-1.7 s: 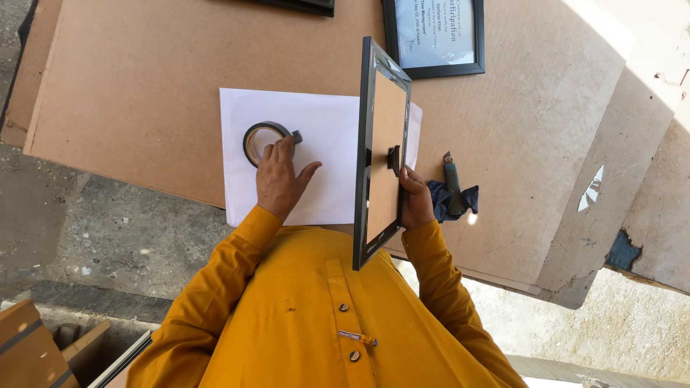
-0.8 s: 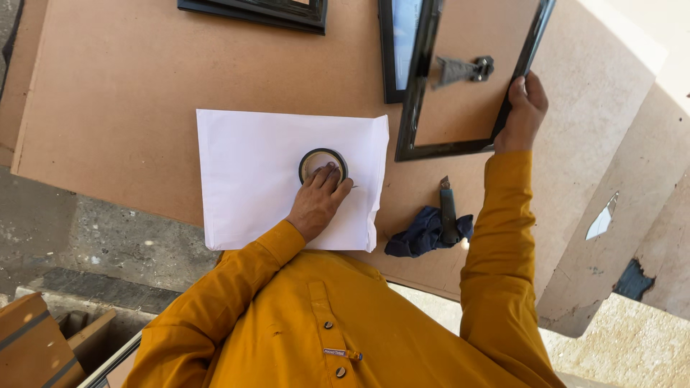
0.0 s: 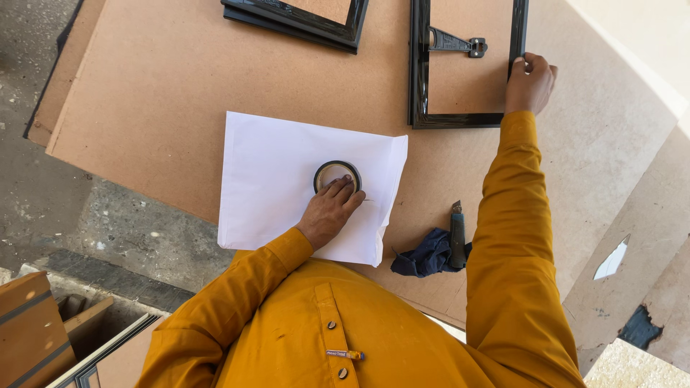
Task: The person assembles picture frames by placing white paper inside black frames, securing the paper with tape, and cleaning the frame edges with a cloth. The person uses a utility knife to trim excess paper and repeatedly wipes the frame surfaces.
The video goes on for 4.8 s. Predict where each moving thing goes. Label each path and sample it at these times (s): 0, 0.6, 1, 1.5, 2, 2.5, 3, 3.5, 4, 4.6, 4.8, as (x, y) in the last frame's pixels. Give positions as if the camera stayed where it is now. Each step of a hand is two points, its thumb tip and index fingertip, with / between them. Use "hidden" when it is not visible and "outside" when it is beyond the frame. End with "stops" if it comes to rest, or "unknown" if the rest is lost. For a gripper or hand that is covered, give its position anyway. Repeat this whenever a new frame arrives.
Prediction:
small black picture frame: (470, 48) (457, 69) stops
black tape roll: (337, 181) (324, 177) (313, 218) (290, 250) (315, 242) (475, 253) (504, 295) stops
large white envelope: (305, 189) (286, 176) (259, 219) (192, 181) (192, 181) (223, 150) (206, 138) (87, 70) outside outside outside
pair of large black picture frames: (300, 15) (300, 15) (300, 15) (300, 15) (300, 15) (300, 15) (300, 15) (300, 15) outside outside outside
left hand: (349, 204)/(359, 192) (343, 184)/(345, 164) (321, 175)/(319, 139) (321, 192)/(303, 142) (313, 200)/(308, 157) (285, 176)/(270, 142) (278, 165)/(271, 136) (129, 102)/(139, 99) outside (191, 39)/outside (192, 38)/outside
right hand: (519, 61)/(526, 57) (368, 197)/(396, 164) (332, 224)/(351, 195) (316, 207)/(333, 190) (323, 180)/(329, 178) (444, 198)/(449, 196) (453, 164)/(472, 158) (357, 41)/(374, 36) outside outside outside

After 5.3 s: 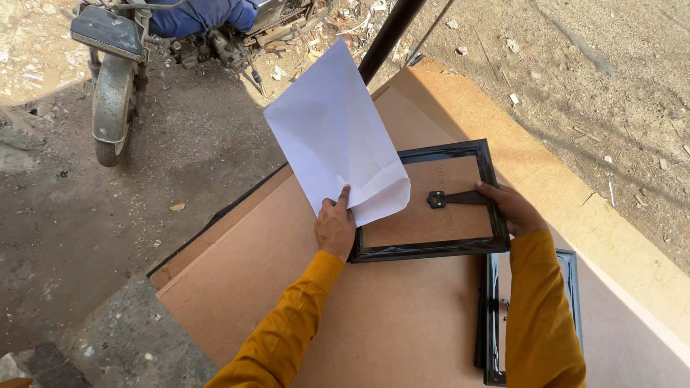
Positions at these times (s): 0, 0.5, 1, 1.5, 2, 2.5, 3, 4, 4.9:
large white envelope: (335, 140) (350, 141) (385, 198) (433, 258) (425, 262) (428, 264) (431, 271) (442, 277) (445, 276)
pair of large black picture frames: (426, 202) (451, 252) outside outside outside outside outside (481, 382) (477, 372)
left hand: (347, 211)/(346, 187) (334, 193)/(334, 180) (385, 237)/(386, 229) (404, 301)/(415, 283) (430, 302)/(426, 295) (435, 302)/(426, 301) (427, 313)/(428, 304) (405, 322)/(416, 304) (385, 318)/(386, 307)
right hand: (479, 186)/(470, 189) (496, 259)/(493, 247) outside/(528, 384) outside outside outside outside outside outside

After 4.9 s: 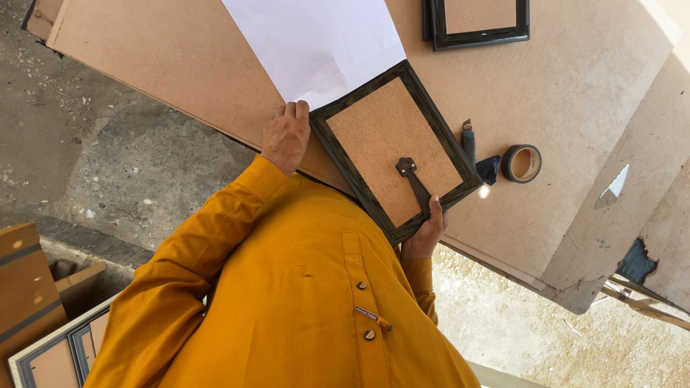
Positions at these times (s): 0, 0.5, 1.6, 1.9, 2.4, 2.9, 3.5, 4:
large white envelope: (315, 38) (322, 40) (245, 21) (229, 20) (238, 73) (214, 80) outside outside
pair of large black picture frames: (395, 151) (396, 147) (380, 149) (383, 153) (394, 166) (424, 204) (350, 176) (402, 143)
left hand: (304, 122)/(300, 110) (308, 116)/(299, 112) (369, 46)/(377, 39) (365, 53)/(364, 46) (346, 60)/(353, 53) (327, 60)/(346, 46) outside (265, 5)/outside
right hand: (437, 199)/(430, 187) (441, 195)/(435, 183) (427, 192)/(427, 181) (426, 197)/(428, 184) (434, 218)/(447, 201) (443, 284)/(480, 270) (415, 276)/(434, 270) (422, 221)/(450, 202)

